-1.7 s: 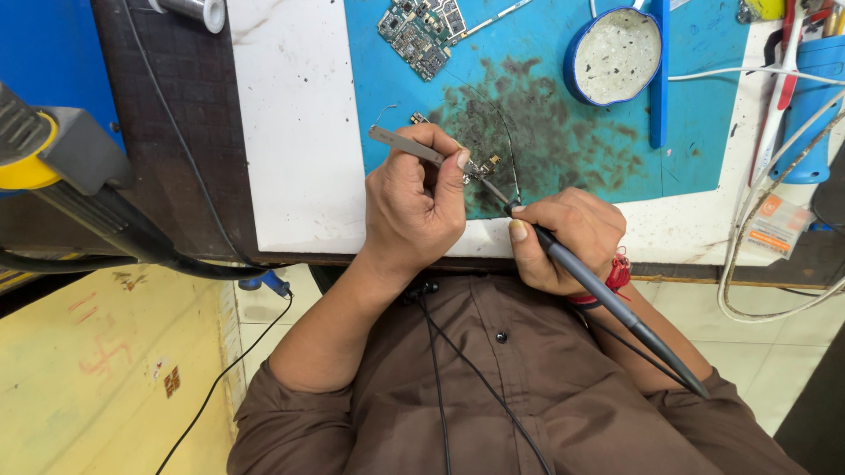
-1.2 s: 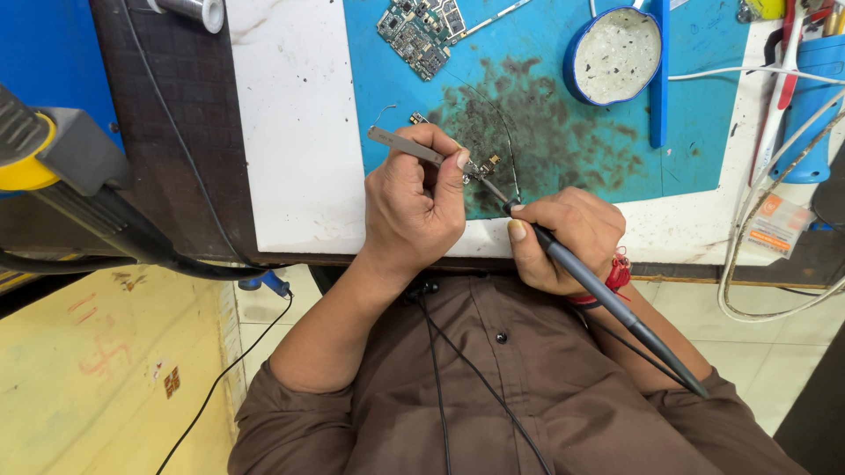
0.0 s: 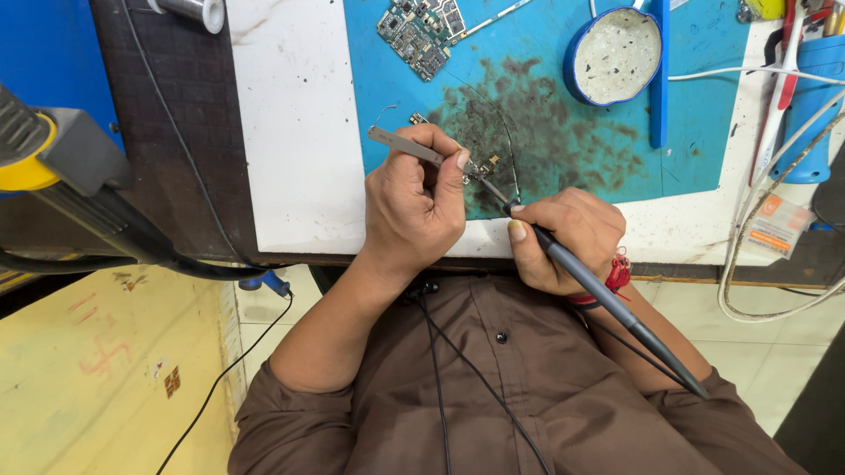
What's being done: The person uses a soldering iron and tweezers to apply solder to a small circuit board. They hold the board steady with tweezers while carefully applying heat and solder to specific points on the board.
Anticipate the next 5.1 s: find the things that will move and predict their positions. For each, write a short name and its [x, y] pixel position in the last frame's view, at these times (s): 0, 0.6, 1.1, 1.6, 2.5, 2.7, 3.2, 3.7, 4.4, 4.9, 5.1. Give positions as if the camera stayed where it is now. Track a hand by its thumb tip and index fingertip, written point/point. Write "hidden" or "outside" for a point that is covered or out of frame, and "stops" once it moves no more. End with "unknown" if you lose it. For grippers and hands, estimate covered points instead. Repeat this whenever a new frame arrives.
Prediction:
right hand: [513, 216]/[525, 212] [517, 213]/[529, 209] [517, 211]/[528, 209] [519, 209]/[530, 207] [520, 208]/[531, 206] [520, 208]/[532, 206] [521, 206]/[532, 204] stops

